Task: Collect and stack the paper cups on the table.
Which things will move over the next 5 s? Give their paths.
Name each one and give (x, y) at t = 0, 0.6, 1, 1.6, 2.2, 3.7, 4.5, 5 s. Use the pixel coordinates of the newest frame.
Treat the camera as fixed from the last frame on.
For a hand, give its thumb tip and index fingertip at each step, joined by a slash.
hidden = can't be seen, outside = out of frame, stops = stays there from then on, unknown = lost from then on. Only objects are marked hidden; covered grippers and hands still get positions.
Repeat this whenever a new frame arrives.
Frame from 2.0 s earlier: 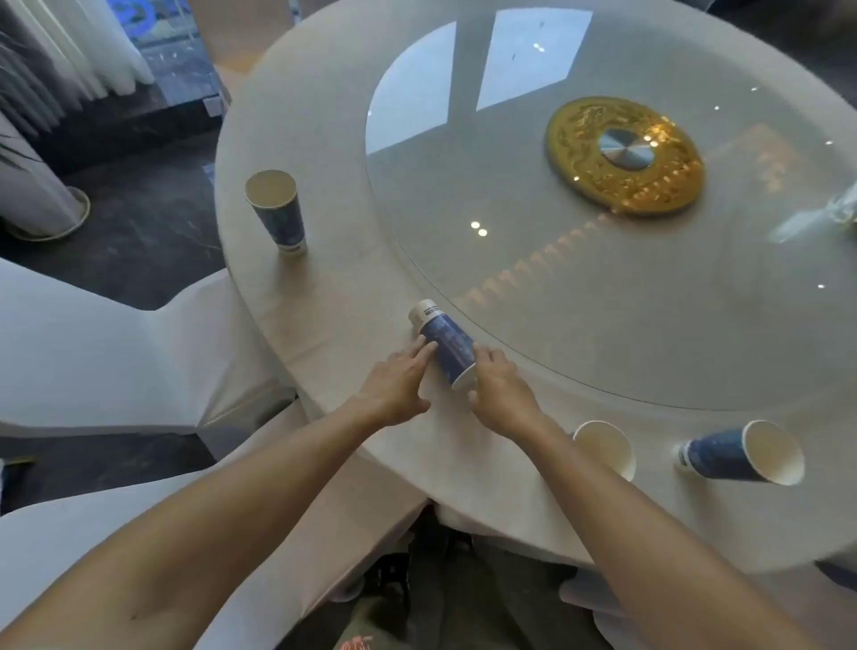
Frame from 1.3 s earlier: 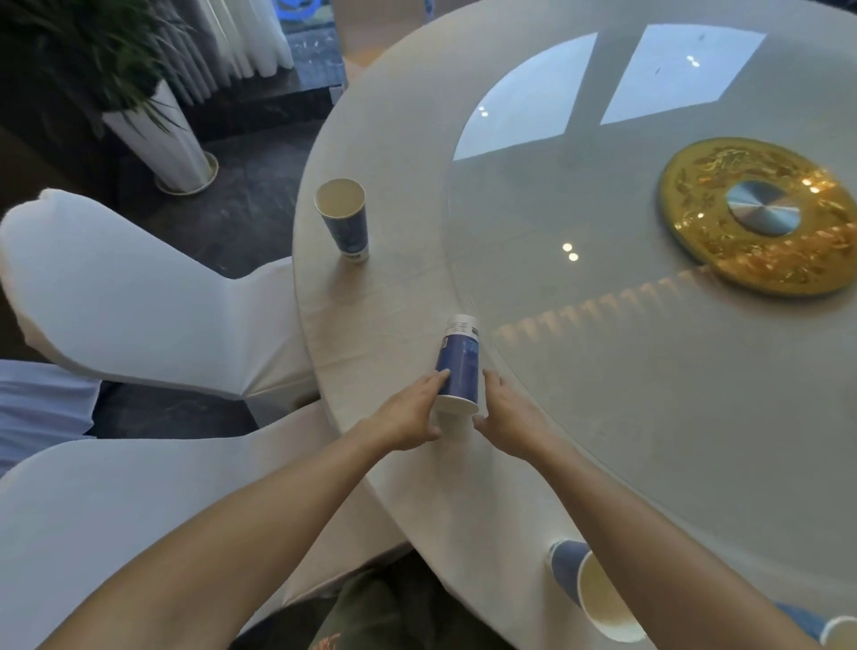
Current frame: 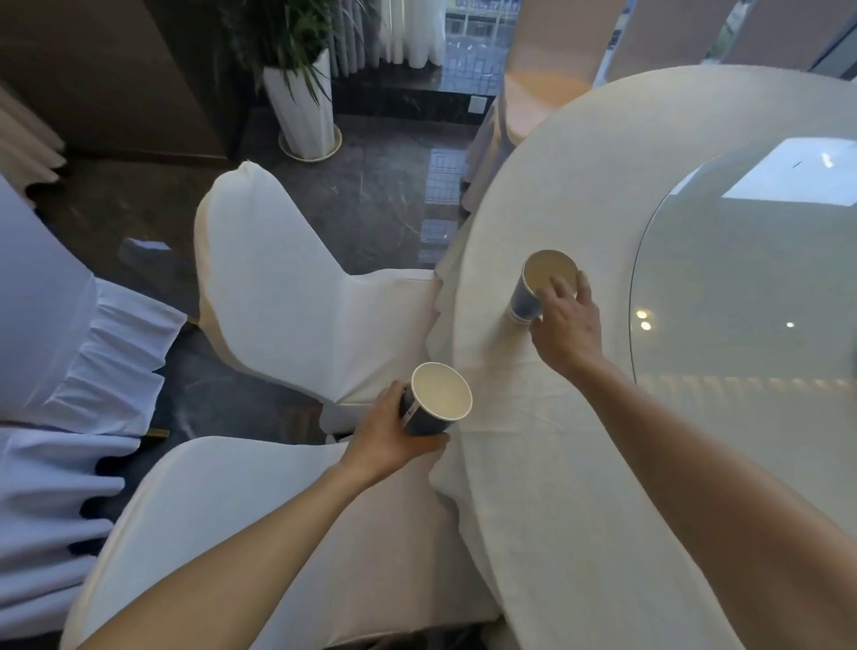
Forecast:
blue paper cup: (434, 401) (510, 419) (625, 504) (712, 643) outside outside outside outside
blue paper cup: (540, 285) (616, 372) (693, 507) (748, 643) outside hidden hidden hidden
left hand: (447, 438)/(420, 395) (529, 451)/(494, 407) (641, 550)/(616, 484) outside/(701, 615) outside outside outside outside
right hand: (546, 318)/(544, 297) (673, 395)/(664, 400) (741, 547)/(725, 557) outside outside outside outside outside

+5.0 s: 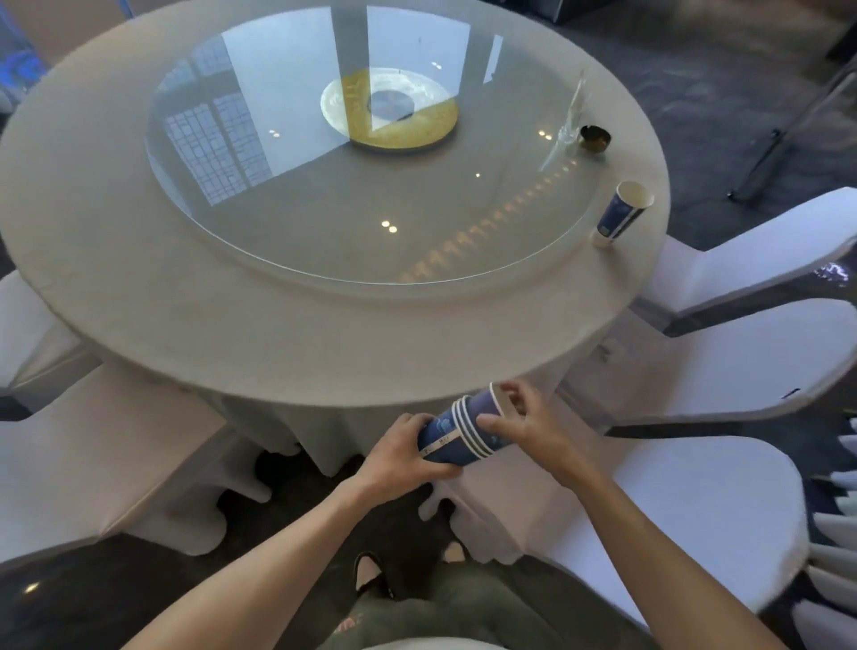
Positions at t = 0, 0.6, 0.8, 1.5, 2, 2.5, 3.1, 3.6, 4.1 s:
blue paper cup: (443, 438) (553, 483) (556, 483) (499, 455) (506, 474) (602, 443) (696, 443) (792, 414) (743, 362)
blue paper cup: (487, 409) (557, 454) (555, 460) hidden hidden hidden hidden hidden hidden
crumpled white tissue: hidden (531, 420) (531, 420) (531, 420) (533, 454) (630, 395) hidden hidden hidden
left hand: (458, 470)/(440, 421) (573, 512)/(545, 466) (583, 513)/(550, 461) (520, 473)/(491, 448) (526, 489)/(497, 465) (635, 464)/(589, 432) (740, 471)/(685, 420) (832, 438)/(780, 395) (784, 373)/(719, 350)
right hand: (476, 419)/(493, 388) (560, 463)/(562, 448) (559, 468)/(554, 441) (537, 441)/(531, 418) (542, 454)/(534, 449) (625, 405)/(623, 403) (744, 421)/(721, 449) (850, 394)/(805, 421) (791, 336)/(772, 345)

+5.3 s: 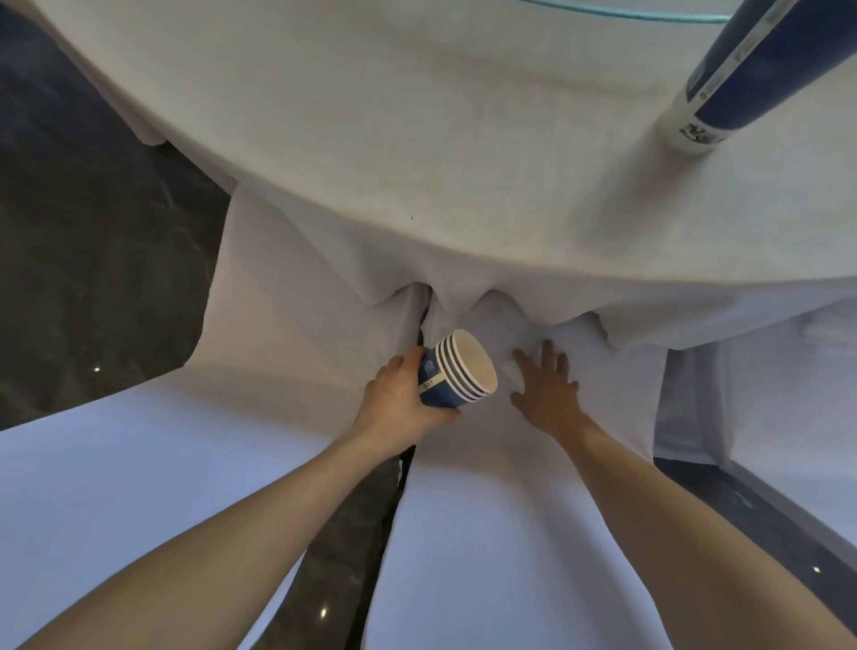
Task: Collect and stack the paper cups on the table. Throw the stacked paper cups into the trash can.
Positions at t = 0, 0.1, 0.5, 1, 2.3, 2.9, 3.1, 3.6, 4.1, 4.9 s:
blue paper cup: (443, 377) (452, 382) (507, 385) (733, 440) (639, 270) (689, 254) (811, 227) hidden hidden outside
blue paper cup: (761, 64) (761, 64) (761, 64) (761, 64) (770, 22) (826, 132) outside outside outside outside
crumpled white tissue: (512, 371) (519, 388) (642, 350) hidden hidden hidden hidden hidden hidden hidden
left hand: (459, 415)/(434, 360) (468, 418)/(444, 365) (533, 440)/(499, 363) (837, 559)/(712, 379) (734, 345)/(612, 232) (781, 333)/(661, 215) outside/(764, 198) unknown
right hand: (520, 396)/(521, 356) (532, 401)/(527, 376) (613, 348)/(613, 340) outside (813, 48)/outside outside outside outside unknown

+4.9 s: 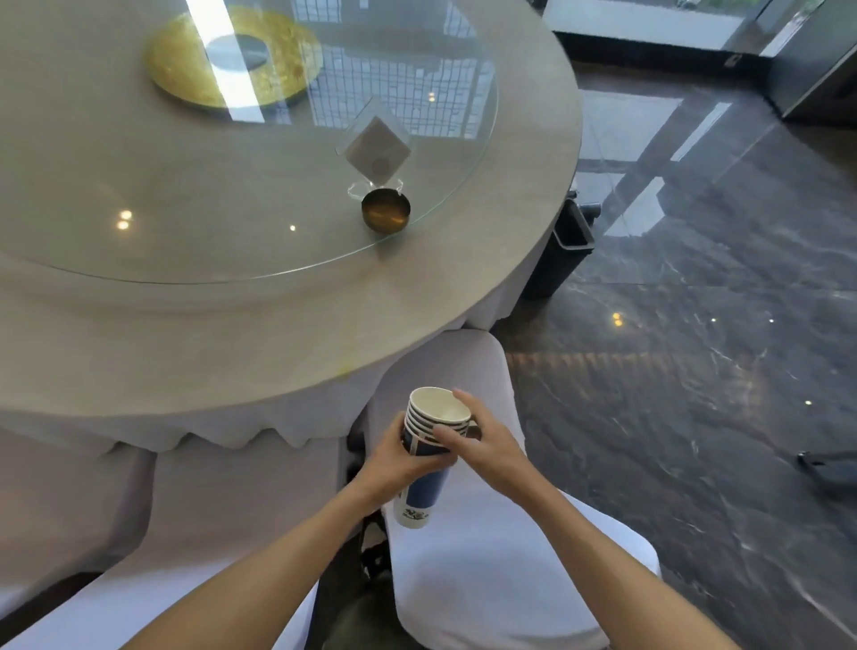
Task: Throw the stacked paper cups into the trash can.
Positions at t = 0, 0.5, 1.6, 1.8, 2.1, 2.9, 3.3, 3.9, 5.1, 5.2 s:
blue paper cup: (430, 442) (389, 433) (457, 405) (497, 402) (583, 410) (645, 323) (604, 262) (619, 185) (571, 220) (569, 228)
blue paper cup: (423, 482) (384, 425) (468, 405) (530, 414) (677, 452) hidden hidden (705, 138) (599, 184) (595, 193)
crumpled white tissue: (432, 404) (432, 404) (496, 359) (546, 384) (694, 414) hidden hidden hidden hidden hidden
left hand: (451, 464)/(430, 420) (409, 442)/(380, 410) (489, 429)/(461, 384) (545, 436)/(517, 382) (685, 458)/(647, 405) (713, 331)/(676, 295) (679, 255)/(638, 231) (698, 156)/(649, 146) (595, 194)/(571, 196) (590, 203)/(569, 205)
right hand: (434, 429)/(447, 393) (441, 411)/(445, 372) (489, 360)/(495, 367) (545, 388)/(542, 384) (706, 435)/(679, 440) (731, 312)/(748, 320) (673, 235)/(691, 235) (696, 118)/(684, 130) (594, 180)/(586, 188) (589, 188)/(581, 194)

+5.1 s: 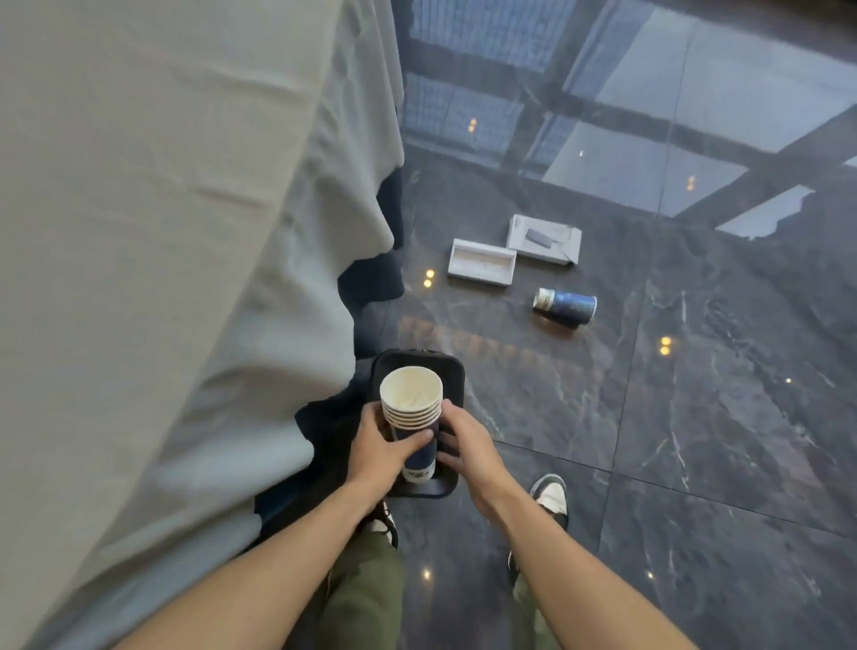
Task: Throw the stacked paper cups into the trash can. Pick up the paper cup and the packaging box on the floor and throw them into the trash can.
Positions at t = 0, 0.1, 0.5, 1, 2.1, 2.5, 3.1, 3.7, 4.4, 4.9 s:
blue paper cup: (415, 426) (416, 430) (423, 422) (409, 389) stops
blue paper cup: (418, 452) (419, 451) (428, 438) hidden hidden hidden hidden hidden hidden hidden
blue paper cup: (565, 306) (565, 306) (565, 306) (565, 306) (565, 306) (565, 306) (565, 306) (570, 305) (509, 232) (480, 236)
left hand: (431, 439)/(394, 409) (433, 435)/(400, 411) (435, 425)/(411, 406) (410, 447)/(407, 416) (796, 367)/(710, 293) (786, 243)/(716, 174) (642, 255)/(595, 201) (566, 313)/(555, 283) (516, 248)/(496, 236) (500, 236)/(476, 246)
right hand: (441, 406)/(427, 406) (438, 406)/(425, 405) (436, 396)/(430, 399) (431, 404)/(413, 422) (847, 374)/(821, 302) (841, 235)/(842, 170) (664, 252)/(680, 214) (582, 294)/(585, 289) (546, 240)/(551, 221) (543, 252)/(563, 241)

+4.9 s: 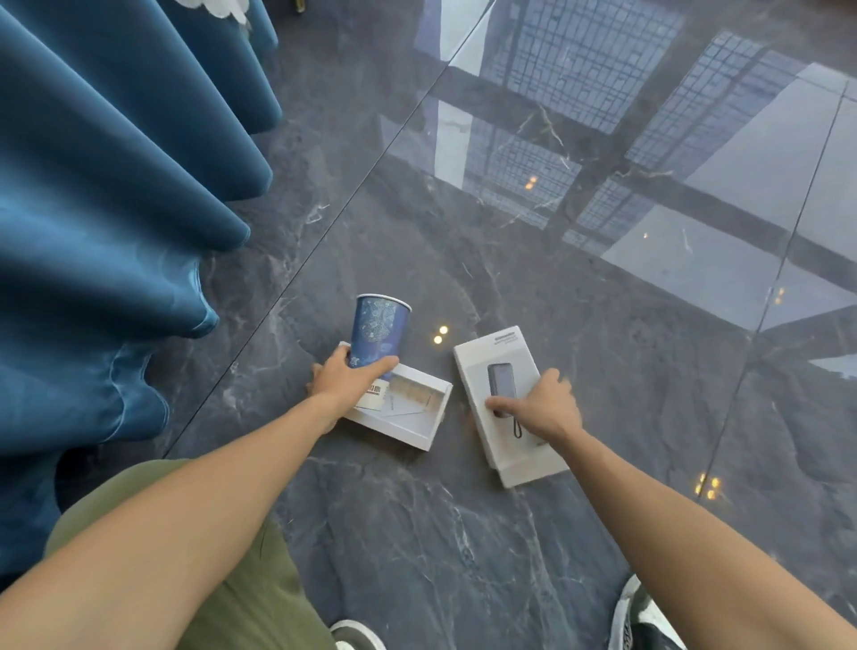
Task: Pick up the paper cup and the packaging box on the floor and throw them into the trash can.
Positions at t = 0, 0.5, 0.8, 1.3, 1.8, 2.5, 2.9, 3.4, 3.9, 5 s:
blue paper cup: (376, 343) (414, 359) (438, 349) (415, 413) hidden hidden hidden hidden hidden hidden
white printed packaging box: (509, 405) (533, 420) (544, 403) (803, 519) hidden hidden hidden hidden hidden hidden
white open box tray: (398, 403) (445, 399) (465, 382) (214, 410) hidden hidden hidden hidden hidden hidden
left hand: (398, 358)/(367, 359) (431, 375)/(418, 375) (462, 363)/(435, 359) unknown
right hand: (487, 404)/(539, 388) (527, 409)/(532, 405) (560, 402)/(559, 392) outside unknown

